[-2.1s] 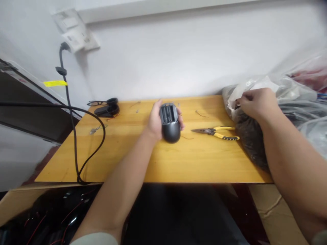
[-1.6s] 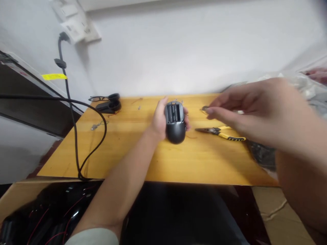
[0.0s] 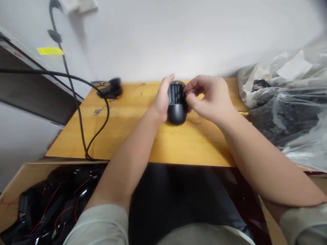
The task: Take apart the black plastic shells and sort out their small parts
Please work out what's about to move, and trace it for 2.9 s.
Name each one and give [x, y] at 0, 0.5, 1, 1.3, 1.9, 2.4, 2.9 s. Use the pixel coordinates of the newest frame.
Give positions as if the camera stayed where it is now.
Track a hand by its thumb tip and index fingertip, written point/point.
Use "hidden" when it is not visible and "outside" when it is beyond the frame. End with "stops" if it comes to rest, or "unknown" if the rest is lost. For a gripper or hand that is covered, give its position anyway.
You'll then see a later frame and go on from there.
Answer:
black plastic shell: [177, 103] [178, 109] [180, 111] [179, 112] [179, 113] [179, 113] [187, 119]
small metal battery contact: [190, 91] [180, 88] [181, 88] [180, 89] [183, 90] [183, 89] [187, 96]
left hand: [171, 74]/[188, 79] [176, 77]/[194, 89] [180, 79]/[197, 90] [180, 78]/[197, 90] unknown
right hand: [190, 96]/[185, 92] [188, 89]/[177, 90] [187, 90]/[181, 91] [186, 91]/[181, 92] [188, 92]/[184, 93] [182, 91]/[188, 99] [187, 99]/[192, 105]

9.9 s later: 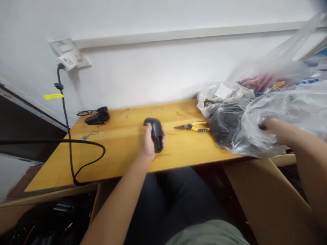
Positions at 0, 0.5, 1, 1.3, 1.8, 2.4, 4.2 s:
black plastic shell with red wire: [155, 134] [154, 137] [152, 136] [148, 135] [161, 114] [159, 113] [164, 111]
small black switch piece: hidden hidden [187, 151] [151, 129] [162, 111] [163, 112] [166, 111]
left hand: [150, 120]/[163, 126] [144, 123]/[161, 128] [146, 124]/[160, 128] [140, 122]/[155, 126] [159, 100]/[167, 111] [154, 101]/[166, 111] [166, 106]/[169, 107]
right hand: [256, 135]/[258, 136] [264, 130]/[266, 131] [194, 145]/[198, 147] [150, 132]/[151, 130] [165, 113]/[161, 111] [166, 112]/[163, 114] [166, 110]/[165, 109]

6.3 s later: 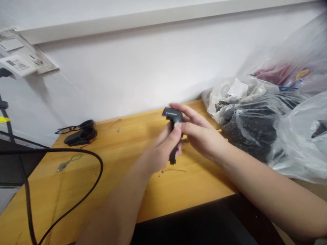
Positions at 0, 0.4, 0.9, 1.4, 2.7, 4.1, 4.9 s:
left hand: [179, 127]/[187, 129] [177, 127]/[186, 133] [179, 134]/[185, 127] [179, 129]/[184, 125] [181, 133]/[185, 134] [170, 125]/[182, 144] [172, 122]/[186, 141]
right hand: [174, 127]/[168, 107] [175, 125]/[168, 106] [177, 132]/[171, 105] [180, 122]/[171, 108] [176, 130]/[173, 111] [172, 124]/[167, 112] [175, 122]/[167, 112]

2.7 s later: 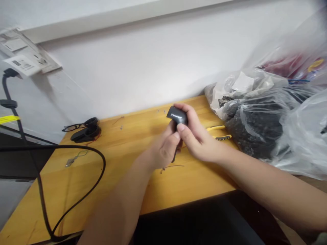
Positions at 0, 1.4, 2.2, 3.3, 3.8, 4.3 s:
black plastic shell with red wire: [177, 127] [173, 134] [174, 134] [175, 131] [179, 135] [177, 134]
left hand: [182, 129]/[186, 130] [171, 121]/[183, 140] [173, 118]/[187, 137] [170, 120]/[180, 115] [179, 119]/[177, 115] [171, 123]/[172, 123]
right hand: [177, 126]/[174, 107] [173, 120]/[168, 109] [176, 119]/[168, 108] [173, 122]/[168, 112] [183, 119]/[171, 108] [186, 109]/[182, 111]

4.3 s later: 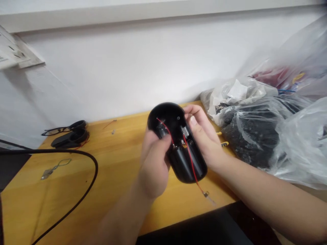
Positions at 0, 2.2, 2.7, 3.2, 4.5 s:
black plastic shell with red wire: [177, 142] [172, 144] [170, 141] [175, 147] [168, 141]
left hand: [171, 131]/[172, 130] [164, 131]/[169, 134] [161, 130]/[162, 127] [167, 131]/[171, 143] [159, 131]/[162, 129]
right hand: [188, 115]/[183, 117] [187, 128]/[186, 130] [187, 130]/[180, 127] [189, 131]/[188, 132] [185, 133]/[181, 131]

